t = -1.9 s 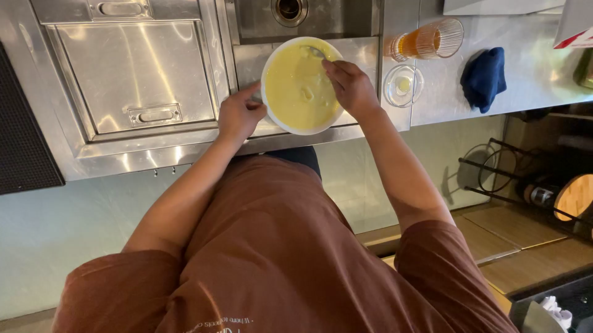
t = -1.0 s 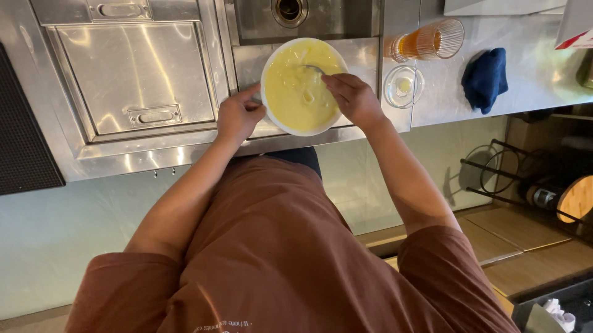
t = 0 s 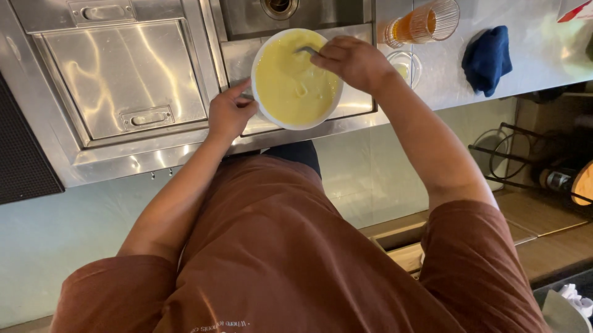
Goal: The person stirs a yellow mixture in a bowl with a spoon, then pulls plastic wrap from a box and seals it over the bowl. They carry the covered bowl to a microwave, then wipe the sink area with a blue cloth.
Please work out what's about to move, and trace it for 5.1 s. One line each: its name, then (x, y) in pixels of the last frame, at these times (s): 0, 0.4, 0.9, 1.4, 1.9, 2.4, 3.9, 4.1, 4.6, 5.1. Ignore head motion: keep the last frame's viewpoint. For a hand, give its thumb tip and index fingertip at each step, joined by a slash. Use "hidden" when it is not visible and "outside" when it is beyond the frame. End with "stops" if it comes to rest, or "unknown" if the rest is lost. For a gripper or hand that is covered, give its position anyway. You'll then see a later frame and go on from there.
metal spoon: (313, 52) (315, 34) (331, 45) (343, 71) (334, 98) (311, 92) (331, 69) (332, 72) (333, 76) (334, 58)
right hand: (335, 65)/(314, 58) (341, 45)/(320, 41) (349, 62)/(336, 52) (356, 88)/(347, 78) (338, 112)/(337, 101) (311, 114)/(312, 100) (337, 77)/(334, 72) (340, 81)/(337, 76) (333, 89)/(329, 80) (334, 71)/(334, 60)

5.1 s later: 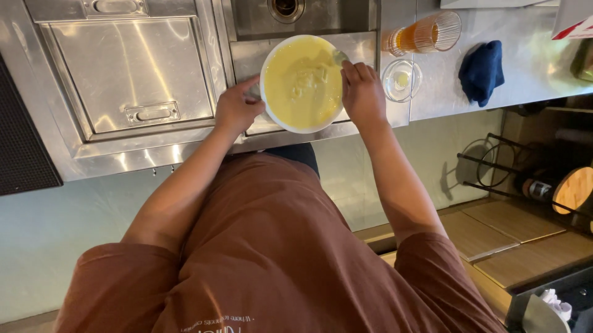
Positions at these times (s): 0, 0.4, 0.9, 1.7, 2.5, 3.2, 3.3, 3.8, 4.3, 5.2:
metal spoon: (344, 61) (316, 42) (306, 55) (290, 78) (304, 58) (268, 79) (272, 86) (293, 95) (279, 112) (341, 59)
right hand: (343, 74)/(344, 64) (322, 48)/(318, 44) (287, 50)/(284, 46) (294, 91)/(290, 83) (312, 61)/(307, 54) (270, 104)/(267, 85) (275, 110)/(271, 92) (300, 118)/(297, 102) (292, 137)/(283, 122) (344, 81)/(346, 65)

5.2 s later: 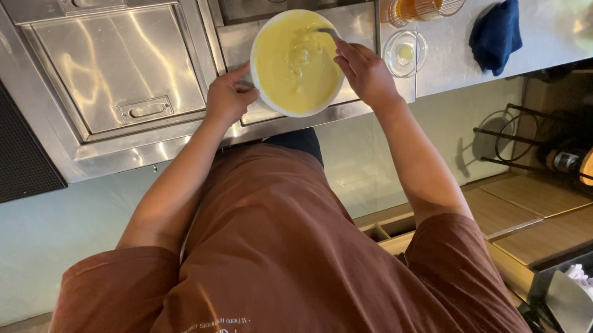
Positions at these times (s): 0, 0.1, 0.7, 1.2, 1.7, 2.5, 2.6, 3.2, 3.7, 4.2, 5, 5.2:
metal spoon: (333, 35) (332, 31) (345, 63) (345, 81) (337, 95) (301, 104) (303, 95) (318, 60) (322, 56) (315, 67) (333, 71) (333, 70)
right hand: (337, 60)/(338, 41) (336, 56)/(337, 37) (349, 87)/(348, 72) (347, 95)/(348, 89) (344, 109)/(344, 112) (312, 102)/(302, 102) (317, 94)/(307, 93) (318, 80)/(321, 66) (324, 81)/(324, 63) (317, 95)/(317, 77) (333, 102)/(336, 84) (335, 98)/(337, 80)

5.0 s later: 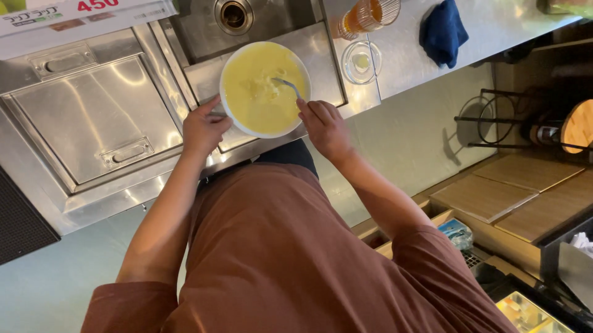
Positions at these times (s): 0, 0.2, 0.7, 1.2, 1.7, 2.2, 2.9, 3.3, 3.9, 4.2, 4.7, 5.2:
metal spoon: (294, 89) (295, 87) (299, 84) (299, 79) (309, 76) (315, 77) (316, 73) (316, 75) (323, 78) (320, 84) (389, 63) (387, 63)
left hand: (231, 119)/(220, 95) (232, 119)/(221, 94) (237, 125)/(217, 105) (261, 149)/(250, 150) (260, 143)/(253, 145) (258, 139)/(253, 139) (258, 140)/(254, 140) (259, 139)/(255, 140) (258, 139)/(254, 140) (259, 138)/(254, 139) (260, 135)/(254, 135) (221, 154)/(216, 139)
right hand: (300, 116)/(298, 100) (303, 112)/(300, 96) (313, 105)/(308, 93) (314, 93)/(308, 84) (326, 89)/(318, 75) (337, 95)/(329, 83) (335, 93)/(328, 80) (334, 95)/(327, 81) (343, 83)/(328, 75) (335, 95)/(323, 84) (410, 59)/(399, 60) (411, 79)/(404, 87)

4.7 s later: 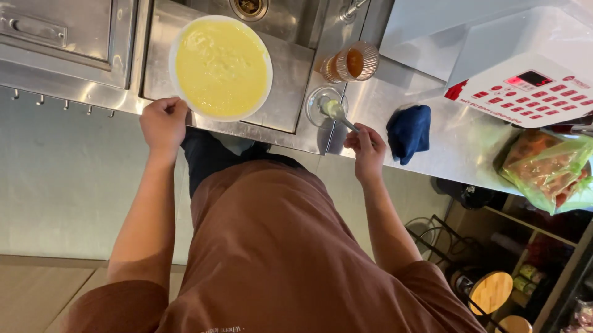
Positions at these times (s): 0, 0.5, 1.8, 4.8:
plastic wrap box with green apple print: hidden hidden outside (20, 102)
left hand: (182, 102)/(177, 100) (124, 90)/(130, 74) outside (132, 182)/(107, 194)
right hand: (363, 129)/(356, 126) (356, 149)/(348, 152) outside outside

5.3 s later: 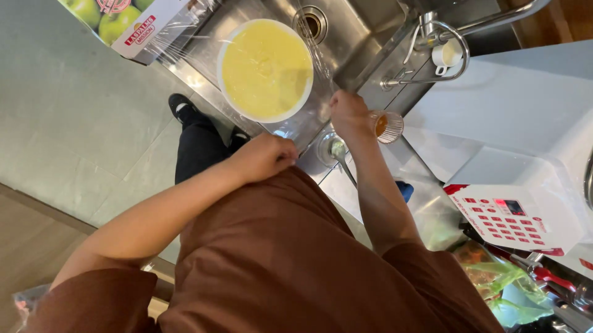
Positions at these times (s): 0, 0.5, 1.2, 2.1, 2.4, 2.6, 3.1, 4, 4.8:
plastic wrap box with green apple print: (139, 20) (139, 20) (139, 20) (139, 20) outside outside outside stops
clear plastic wrap sheet: (259, 79) (259, 73) (256, 69) (240, 62) (240, 62) (240, 62) (242, 50) (238, 56) (242, 55)
left hand: (294, 164)/(295, 159) (275, 146)/(271, 145) (255, 138)/(245, 140) (224, 122)/(218, 113) (133, 71)/(108, 71) (165, 64)/(149, 75) (179, 61)/(168, 46) (185, 71)/(173, 66) (184, 58)/(181, 45)
right hand: (335, 103)/(333, 103) (314, 95)/(311, 92) (304, 112)/(297, 108) outside outside outside (136, 54)/(140, 29) (156, 46)/(155, 30) (152, 48)/(161, 43)

